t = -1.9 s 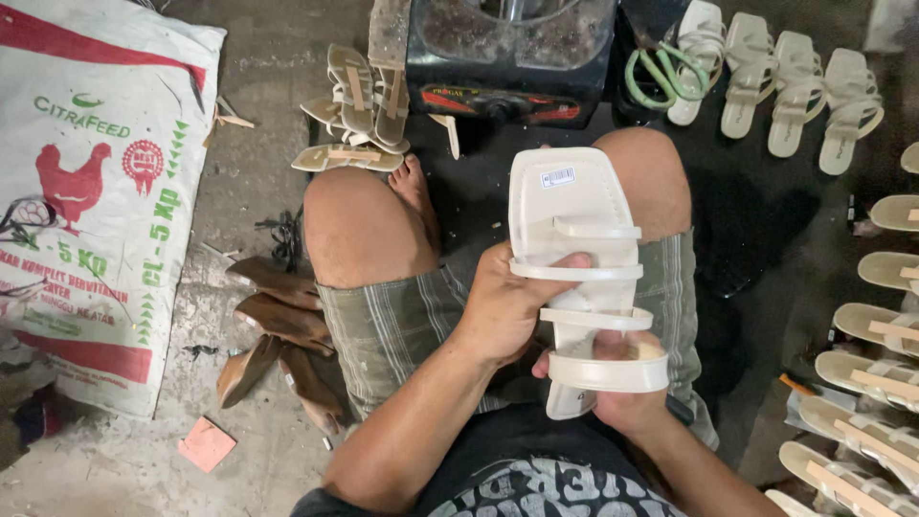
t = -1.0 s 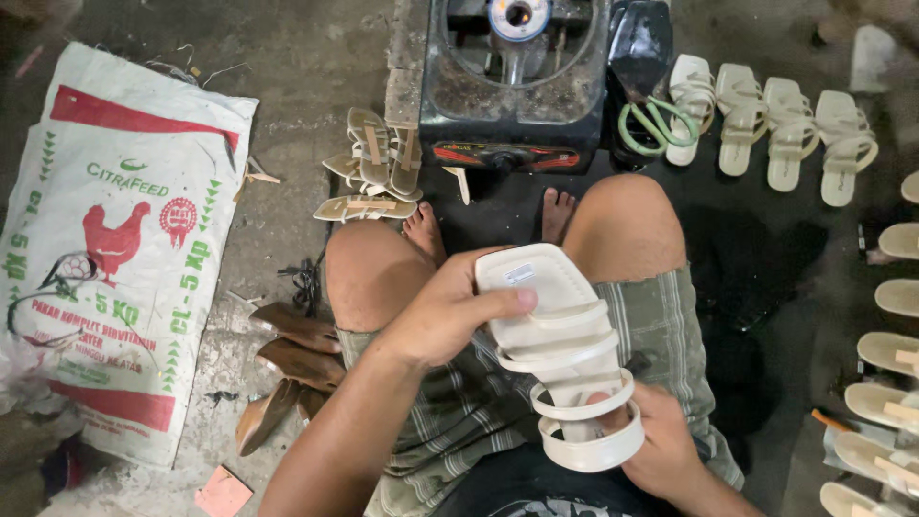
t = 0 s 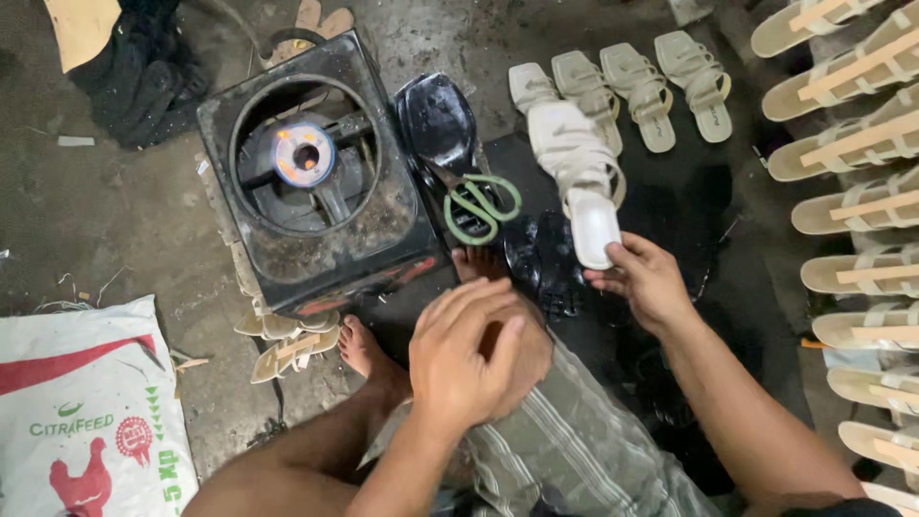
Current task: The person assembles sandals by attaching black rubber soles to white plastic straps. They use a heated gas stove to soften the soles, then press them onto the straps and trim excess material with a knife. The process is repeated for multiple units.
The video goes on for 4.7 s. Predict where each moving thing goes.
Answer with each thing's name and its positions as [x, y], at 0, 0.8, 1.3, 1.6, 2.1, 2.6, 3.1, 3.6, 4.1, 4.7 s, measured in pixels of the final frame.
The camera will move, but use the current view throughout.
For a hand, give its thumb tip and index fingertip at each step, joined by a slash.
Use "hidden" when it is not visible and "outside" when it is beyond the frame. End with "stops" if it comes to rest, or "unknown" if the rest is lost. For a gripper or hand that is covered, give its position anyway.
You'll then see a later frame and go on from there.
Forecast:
white strappy sandal: [577, 180] [496, 130] [493, 122] stops
green-handled scissors: [474, 201] [474, 201] [474, 201] [474, 201] [478, 171] [601, 199] hidden hidden hidden [664, 288]
black rubber sole: [445, 144] [445, 144] [445, 144] [445, 144] [443, 148] [444, 141] [362, 166] [331, 232] [311, 247] [97, 306]
black rubber sole: hidden hidden hidden hidden hidden hidden [268, 272] [276, 305] [258, 323] [258, 323]
left hand: [527, 319]/[505, 287] [511, 318]/[500, 306] [489, 308]/[481, 288] [482, 294]/[478, 276] [468, 185]/[479, 217] [488, 161]/[507, 191] [448, 207]/[458, 189] [357, 196]/[399, 188] [422, 227]/[358, 174] outside
right hand: [609, 240]/[597, 231] [502, 201]/[512, 169] [517, 180]/[523, 168] [484, 209]/[501, 184] [481, 167]/[480, 148] [567, 236]/[578, 232] [592, 263]/[594, 259] [617, 265]/[611, 261] [628, 271]/[611, 265] [647, 294]/[645, 266]

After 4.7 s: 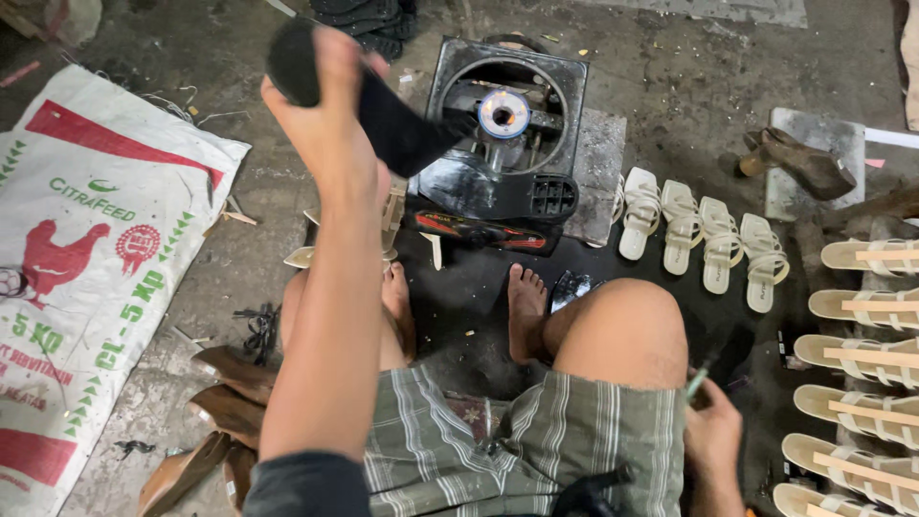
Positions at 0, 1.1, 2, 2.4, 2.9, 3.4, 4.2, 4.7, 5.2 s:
green-handled scissors: [698, 382] [553, 385] [618, 224] [584, 217] [586, 228] [588, 238] stops
black rubber sole: [376, 112] [479, 430] [500, 364] [483, 314] [543, 226] [510, 160] [531, 107] [524, 109] [516, 131]
left hand: [335, 47]/[304, 46] [448, 380]/[473, 322] [538, 406]/[495, 329] [525, 382]/[489, 326] [505, 272]/[529, 150] [500, 207]/[498, 115] [453, 117]/[426, 68] [473, 150]/[468, 108] [485, 172]/[483, 135]
right hand: [678, 382]/[683, 363] [564, 411]/[572, 370] [603, 243]/[630, 238] [571, 232]/[585, 216] [600, 239]/[592, 209] [534, 203]/[545, 131] [561, 137]/[583, 112] [558, 143]/[582, 116] [542, 160]/[547, 104]

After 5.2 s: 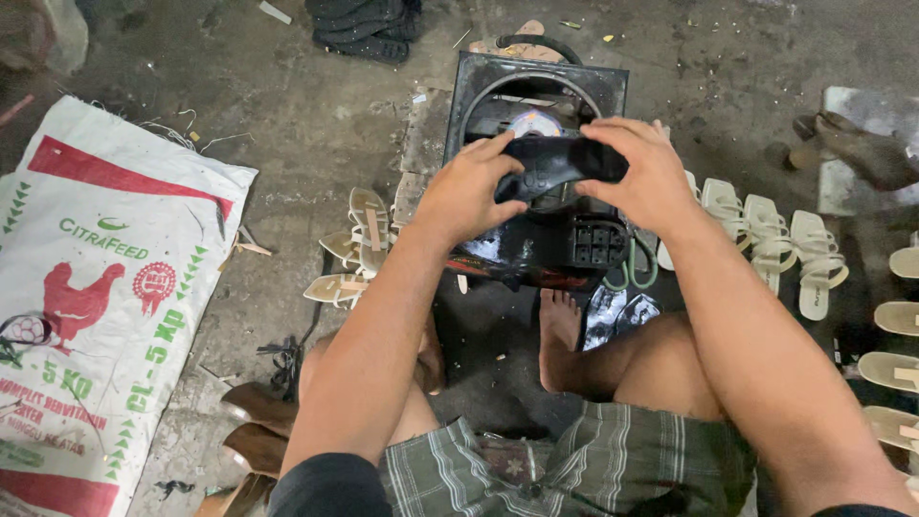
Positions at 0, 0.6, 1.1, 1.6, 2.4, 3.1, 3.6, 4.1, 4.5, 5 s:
black rubber sole: [553, 165] [496, 150] [663, 419] [664, 431] [664, 431] [664, 431] [664, 431] [664, 431] [697, 446] outside
white strappy sandal: [337, 289] [337, 289] [337, 289] [332, 248] [607, 234] [463, 130] [589, 140] [602, 421] [563, 491] [570, 498]
left hand: [518, 210]/[515, 170] [473, 189]/[452, 152] [365, 232]/[369, 220] [305, 259]/[290, 257] [460, 346]/[426, 306] [539, 354]/[523, 302] [532, 352]/[516, 295] [562, 466]/[551, 377] [537, 479]/[526, 423] [521, 510]/[529, 452]
right hand: [581, 190]/[586, 129] [606, 155]/[645, 82] [661, 393]/[660, 351] unknown

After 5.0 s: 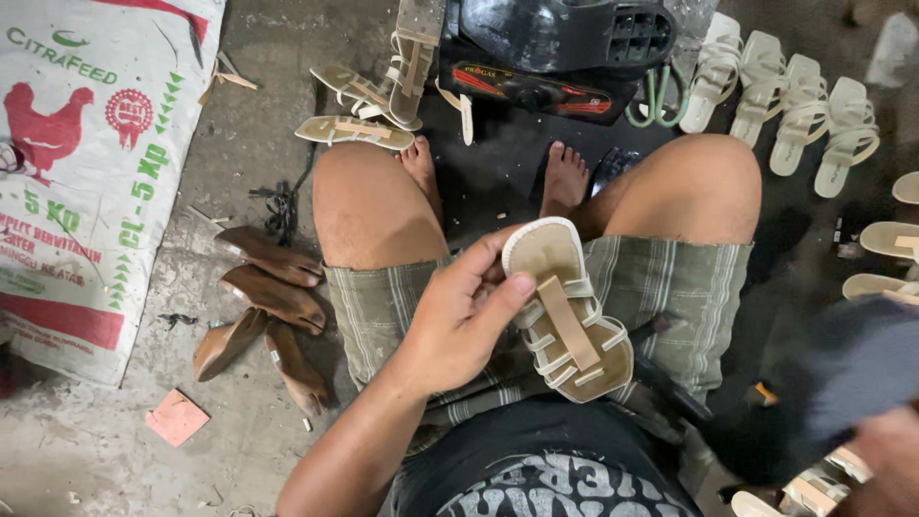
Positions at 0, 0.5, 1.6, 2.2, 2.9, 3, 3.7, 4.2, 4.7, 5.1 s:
black rubber sole: [826, 395] [597, 368] [547, 376] [591, 300] [622, 300] [624, 296] [648, 281] [619, 338] [596, 345] [560, 311]
white strappy sandal: [567, 312] [544, 334] [511, 308] [583, 246] [590, 259] [588, 260] [611, 241] [606, 295] [602, 301] [561, 266]
left hand: [527, 281]/[540, 234] [511, 315]/[556, 244] [539, 340]/[530, 273] [445, 279]/[431, 227] [587, 361]/[535, 306] [582, 362]/[539, 313] [618, 306]/[596, 294] [574, 301]/[582, 254] [575, 333]/[577, 302] [531, 289]/[522, 263]
right hand: [805, 362]/[787, 323] [617, 332]/[614, 289] [566, 357]/[559, 303] [680, 333]/[690, 308] [663, 254]/[677, 234] [668, 255]/[680, 233] [688, 240]/[704, 210] [695, 286]/[683, 265] [638, 331]/[659, 296] [610, 292]/[623, 278]

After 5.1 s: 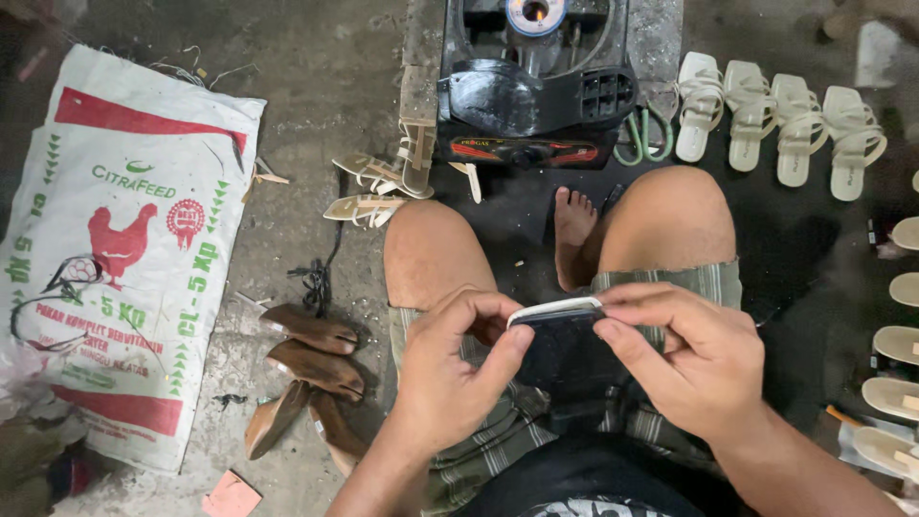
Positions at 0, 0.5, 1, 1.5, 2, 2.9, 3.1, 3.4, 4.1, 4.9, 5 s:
black rubber sole: [567, 352] [549, 344] [607, 306] [620, 309] [617, 309] [700, 354] [646, 340] [640, 333] [664, 335] hidden hidden
white strappy sandal: [557, 310] [565, 301] [606, 325] [619, 322] [612, 323] [725, 413] [662, 376] [640, 371] [677, 393] [592, 216] [608, 214]
left hand: [531, 334]/[521, 311] [477, 300]/[477, 278] [602, 333]/[586, 286] [645, 330]/[634, 315] [629, 325]/[617, 306] [665, 457]/[640, 397] [602, 425]/[581, 367] [641, 409]/[603, 349] [622, 453]/[639, 384] [496, 289]/[497, 264] [548, 324]/[534, 294]
right hand: [610, 328]/[619, 313] [645, 343]/[627, 296] [663, 339]/[673, 293] [683, 344]/[679, 302] [694, 344]/[678, 307] [699, 451]/[691, 375] [667, 387]/[666, 333] [645, 378]/[647, 343] [680, 381]/[698, 359] [636, 389]/[631, 346] [622, 339]/[607, 294]

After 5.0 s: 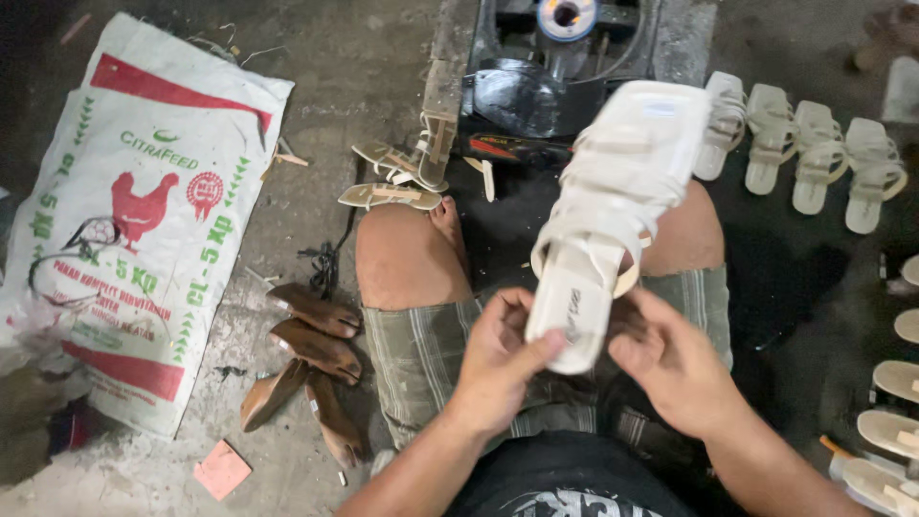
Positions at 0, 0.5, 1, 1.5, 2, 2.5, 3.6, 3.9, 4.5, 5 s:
black rubber sole: hidden hidden hidden hidden hidden hidden [564, 369] [580, 360] [584, 365] [570, 371]
white strappy sandal: [617, 223] [573, 303] [559, 325] [562, 331] [574, 365] [548, 339] [548, 363] [562, 355] [567, 363] [552, 365]
black-handled hammer: hidden hidden hidden hidden hidden hidden [679, 465] [691, 479] [683, 485] [674, 465]
left hand: [548, 323]/[538, 293] [533, 341]/[548, 287] [565, 344]/[565, 314] [548, 324]/[559, 307] [525, 317]/[544, 320] [524, 316]/[490, 262] [572, 413]/[517, 247] [574, 452]/[556, 274] [577, 465]/[573, 313] [568, 433]/[553, 315]
right hand: [619, 346]/[609, 301] [621, 348]/[605, 329] [597, 362]/[590, 350] [603, 366]/[598, 349] [614, 393]/[625, 384] [608, 406]/[613, 356] [626, 469]/[618, 443] [634, 482]/[631, 454] [620, 480]/[621, 461] [623, 479]/[618, 463]

